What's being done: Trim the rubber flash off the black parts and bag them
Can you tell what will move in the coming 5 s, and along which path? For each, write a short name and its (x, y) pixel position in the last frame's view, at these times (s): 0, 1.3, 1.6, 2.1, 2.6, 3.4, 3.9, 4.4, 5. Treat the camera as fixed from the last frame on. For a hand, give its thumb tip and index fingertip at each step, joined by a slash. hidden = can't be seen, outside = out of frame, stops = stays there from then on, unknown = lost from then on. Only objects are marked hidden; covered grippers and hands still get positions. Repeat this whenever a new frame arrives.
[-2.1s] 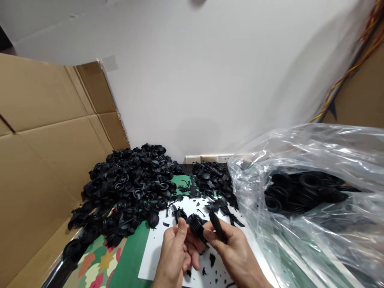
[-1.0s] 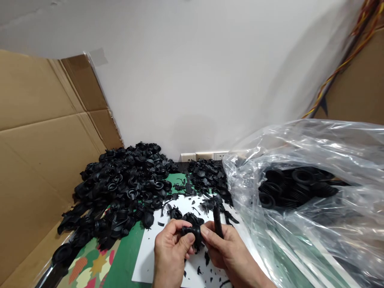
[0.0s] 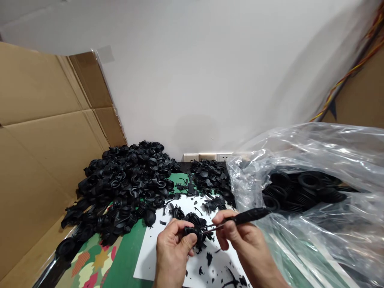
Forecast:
black ribbed rubber boot: (192, 235) (199, 245) (194, 238) (193, 240) (193, 241) stops
tweezers with black taped handle: (238, 219) (240, 241) (245, 219) (236, 231) (235, 232) (242, 223) (237, 233) (236, 236) (238, 208)
left hand: (196, 231)/(194, 228) (204, 241)/(202, 239) (200, 235)/(196, 234) (201, 237)/(197, 235) (200, 238)/(198, 236) (200, 238)/(199, 238) (201, 238)/(198, 240) (202, 238)/(199, 240) (202, 241)/(199, 236)
right hand: (225, 217)/(214, 221) (216, 228)/(209, 229) (217, 217)/(216, 215) (210, 233)/(208, 233) (207, 235)/(206, 236) (214, 225)/(213, 225) (208, 236)/(207, 234) (207, 240)/(205, 244) (222, 207)/(217, 210)

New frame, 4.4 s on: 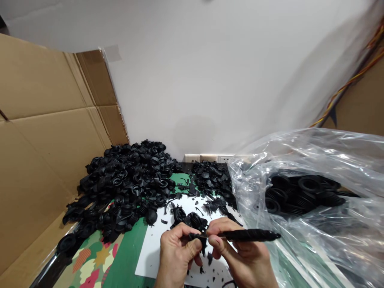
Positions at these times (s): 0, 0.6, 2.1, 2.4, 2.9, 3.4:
tweezers with black taped handle: (240, 235) (242, 208) (247, 223) (245, 227) (248, 227) (242, 234)
left hand: (205, 236)/(201, 239) (205, 238)/(202, 234) (207, 237)/(202, 233) (207, 235)/(203, 231) (207, 237)/(202, 230) (207, 241)/(204, 234)
right hand: (211, 238)/(209, 242) (226, 206)/(220, 209) (222, 228)/(219, 227) (219, 233)/(217, 231) (220, 232)/(218, 230) (214, 236)/(213, 237)

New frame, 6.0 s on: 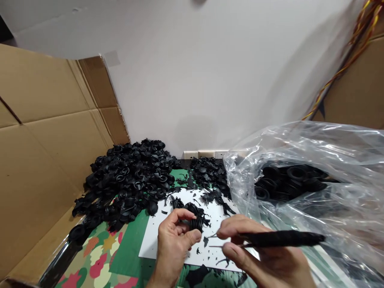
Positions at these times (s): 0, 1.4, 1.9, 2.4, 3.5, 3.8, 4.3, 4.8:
black ribbed rubber boot: (196, 224) (200, 231) (196, 227) (199, 227) (195, 230) (192, 227) (193, 227) (195, 230)
tweezers with black taped handle: hidden (244, 210) (213, 216) (216, 214) (212, 216) (210, 219) (232, 212) (225, 219)
left hand: (200, 231)/(194, 219) (205, 240)/(198, 225) (202, 231)/(191, 225) (199, 226)/(192, 225) (192, 219)/(194, 228) (186, 216)/(187, 226) (186, 219)/(188, 227) (188, 222)/(190, 231)

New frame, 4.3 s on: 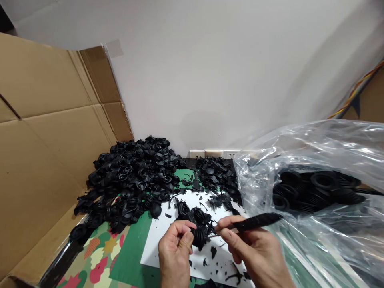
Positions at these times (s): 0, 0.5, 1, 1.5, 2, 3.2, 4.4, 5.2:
black ribbed rubber boot: (199, 237) (202, 240) (202, 241) (205, 244) (206, 245) (204, 236) (208, 233) (205, 235)
tweezers with black taped handle: (246, 224) (239, 232) (236, 242) (257, 231) (245, 247) (229, 221) (228, 227) (225, 229)
left hand: (192, 228)/(193, 236) (194, 231)/(196, 241) (195, 232)/(198, 245) (199, 234)/(200, 247) (198, 235)/(200, 249) (198, 234)/(200, 244) (205, 231)/(206, 223) (199, 225)/(201, 235)
right hand: (216, 229)/(216, 229) (209, 231)/(209, 231) (207, 238)/(205, 243) (223, 226)/(222, 227) (215, 242)/(212, 244) (215, 220)/(216, 231) (214, 224)/(219, 241) (210, 227)/(217, 247)

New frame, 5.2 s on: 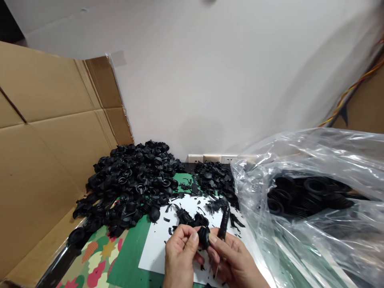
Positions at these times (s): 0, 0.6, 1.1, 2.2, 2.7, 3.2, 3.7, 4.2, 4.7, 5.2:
black ribbed rubber boot: (203, 238) (198, 244) (198, 244) (198, 244) (200, 247) (199, 250) (201, 249) (198, 250) (200, 249) (204, 244)
tweezers with black taped handle: (222, 232) (215, 234) (213, 233) (239, 238) (242, 249) (252, 230) (240, 237) (256, 229) (218, 239) (223, 235)
left hand: (198, 228)/(200, 238) (195, 227)/(199, 229) (197, 226)/(199, 230) (194, 229)/(195, 242) (196, 232)/(197, 248) (193, 232)/(194, 248) (198, 234)/(197, 249) (195, 234)/(194, 248) (196, 234)/(197, 246) (203, 241)/(206, 245)
right hand: (208, 230)/(215, 250) (200, 234)/(199, 248) (196, 235)/(202, 255) (209, 232)/(210, 233) (207, 240)/(205, 244) (225, 227)/(220, 229) (210, 232)/(209, 240) (228, 225)/(224, 228) (202, 239)/(203, 245) (208, 241)/(208, 240)

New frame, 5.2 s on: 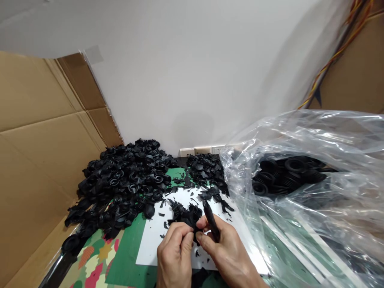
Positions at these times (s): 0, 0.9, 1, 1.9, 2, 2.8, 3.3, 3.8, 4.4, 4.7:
black ribbed rubber boot: (195, 235) (192, 243) (193, 244) (193, 239) (193, 238) (192, 236) (191, 240) (193, 244) (191, 241) (187, 231)
tweezers with black taped handle: (212, 224) (207, 233) (207, 233) (210, 226) (210, 226) (212, 226) (206, 229) (209, 224) (195, 229) (211, 214)
left hand: (194, 232)/(197, 236) (185, 232)/(189, 245) (185, 232)/(190, 246) (184, 228)/(189, 240) (183, 227)/(189, 239) (184, 226)/(188, 240) (182, 228)/(185, 242) (186, 229)/(189, 243) (185, 228)/(191, 235) (179, 220)/(183, 233)
right hand: (199, 232)/(198, 230) (196, 235)/(199, 249) (197, 236)/(200, 249) (200, 226)/(205, 238) (200, 227)/(204, 238) (199, 228)/(194, 229) (196, 229)/(202, 245) (196, 234)/(199, 246) (201, 236)/(199, 238) (204, 220)/(207, 225)

